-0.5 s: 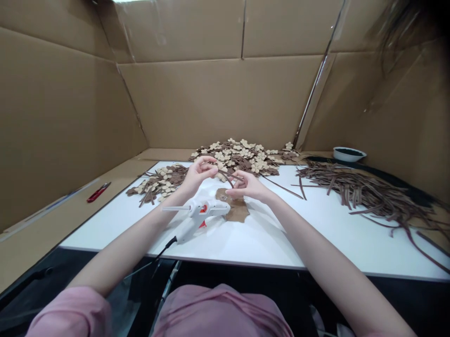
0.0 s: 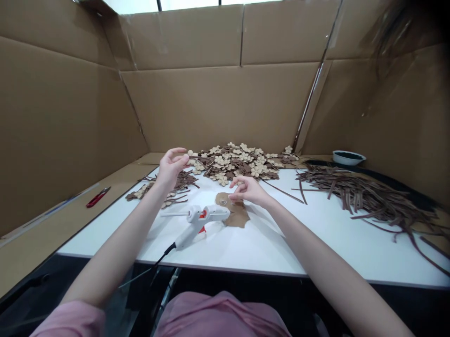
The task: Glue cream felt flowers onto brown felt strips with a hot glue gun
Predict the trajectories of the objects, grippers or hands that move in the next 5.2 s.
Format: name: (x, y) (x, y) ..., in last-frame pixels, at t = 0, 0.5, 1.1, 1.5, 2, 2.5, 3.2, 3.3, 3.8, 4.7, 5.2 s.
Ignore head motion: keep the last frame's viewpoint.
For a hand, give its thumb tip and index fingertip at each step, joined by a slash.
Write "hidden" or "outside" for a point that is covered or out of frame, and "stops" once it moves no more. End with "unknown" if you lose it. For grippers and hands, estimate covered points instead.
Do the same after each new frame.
brown felt strip with cream flower attached: (193, 155) (226, 175) (210, 168) (180, 164) (181, 182) (181, 182) (181, 182) (181, 182) (181, 182) (181, 182) hidden
brown felt strip: (285, 193) (285, 193) (285, 193) (285, 193) (285, 193) (285, 193) (280, 190) (279, 190) (236, 180) (231, 183) (228, 184)
left hand: (192, 158)/(187, 152) (222, 177)/(218, 168) (212, 170)/(207, 162) (181, 166)/(177, 161) (193, 169)/(193, 166) (220, 185)/(223, 183) (221, 186)/(224, 184) (222, 186)/(224, 184) (228, 184)/(230, 177) (231, 186)/(229, 190) (228, 184)/(226, 178)
right hand: (228, 198)/(233, 189) (223, 194)/(224, 178) (227, 191)/(231, 194) (226, 193)/(234, 199) (229, 188)/(232, 190) (240, 175)/(241, 182) (278, 192)/(278, 191) (278, 192)/(278, 191) (232, 181)/(234, 182) (231, 180)/(232, 180) (226, 189)/(233, 181)

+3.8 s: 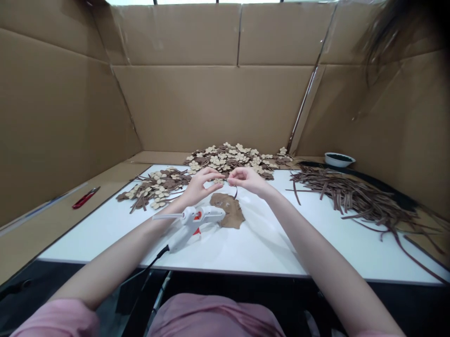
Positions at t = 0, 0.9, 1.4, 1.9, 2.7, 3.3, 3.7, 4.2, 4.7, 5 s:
brown felt strip: (232, 181) (228, 184) (224, 185) (224, 187) (225, 190) (231, 190) stops
cream felt flower: hidden hidden hidden hidden hidden (218, 180) (219, 181) (222, 183) (228, 182) (229, 182)
left hand: (224, 185)/(226, 177) (227, 187)/(225, 191) (224, 184)/(222, 178) (221, 181)/(220, 175) (222, 182)/(222, 178) (217, 178)/(217, 175) (221, 182)/(217, 180) (225, 187)/(219, 183) (227, 182)/(225, 179) (228, 180)/(227, 179)
right hand: (228, 181)/(230, 182) (227, 181)/(228, 180) (222, 190)/(229, 181) (224, 188)/(227, 182) (225, 189)/(225, 188) (226, 187)/(230, 191) (227, 187)/(231, 191) (226, 187)/(230, 191) (225, 189)/(230, 194) (225, 189)/(230, 196)

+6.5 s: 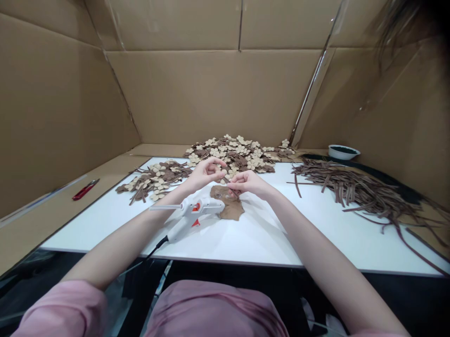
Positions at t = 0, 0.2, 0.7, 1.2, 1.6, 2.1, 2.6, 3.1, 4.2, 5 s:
white hot glue gun: (193, 211) (193, 211) (193, 211) (193, 211) (193, 211) (193, 211) (193, 211) (193, 211) hidden (180, 206)
brown felt strip: (229, 182) (229, 182) (230, 182) (229, 182) (229, 182) (234, 186) (234, 187) (235, 188) (234, 187) (233, 191)
right hand: (228, 187)/(231, 192) (228, 187)/(232, 193) (229, 187)/(232, 193) (229, 187)/(231, 193) (229, 187)/(233, 192) (228, 185)/(232, 177) (228, 185)/(232, 178) (228, 185)/(232, 176) (229, 183)/(230, 182) (228, 188)/(229, 186)

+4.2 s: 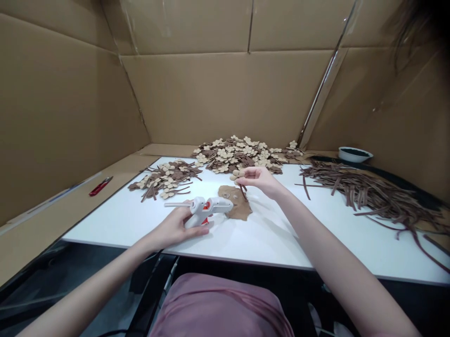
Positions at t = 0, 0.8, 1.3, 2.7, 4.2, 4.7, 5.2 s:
cream felt flower: (237, 176) (235, 181) (235, 190) (233, 181) stops
right hand: (237, 183)/(239, 182) (236, 188)/(237, 186) (234, 197)/(236, 195) (235, 187)/(234, 182) stops

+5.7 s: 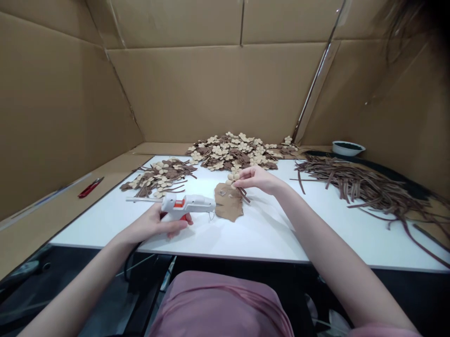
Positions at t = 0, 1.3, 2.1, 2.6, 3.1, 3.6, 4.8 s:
white hot glue gun: (179, 208) (208, 207) stops
left hand: (188, 223)/(188, 221) (212, 227)/(215, 209) (229, 190)/(229, 188) (229, 178)/(225, 175) (230, 173)/(226, 172) (234, 177)/(231, 175) (236, 182)/(234, 175)
right hand: (236, 186)/(238, 186) (245, 184)/(244, 183) (241, 181)/(244, 181) (242, 182)/(244, 181) (241, 183)/(243, 181) (238, 184)/(241, 182) (234, 186)/(238, 173)

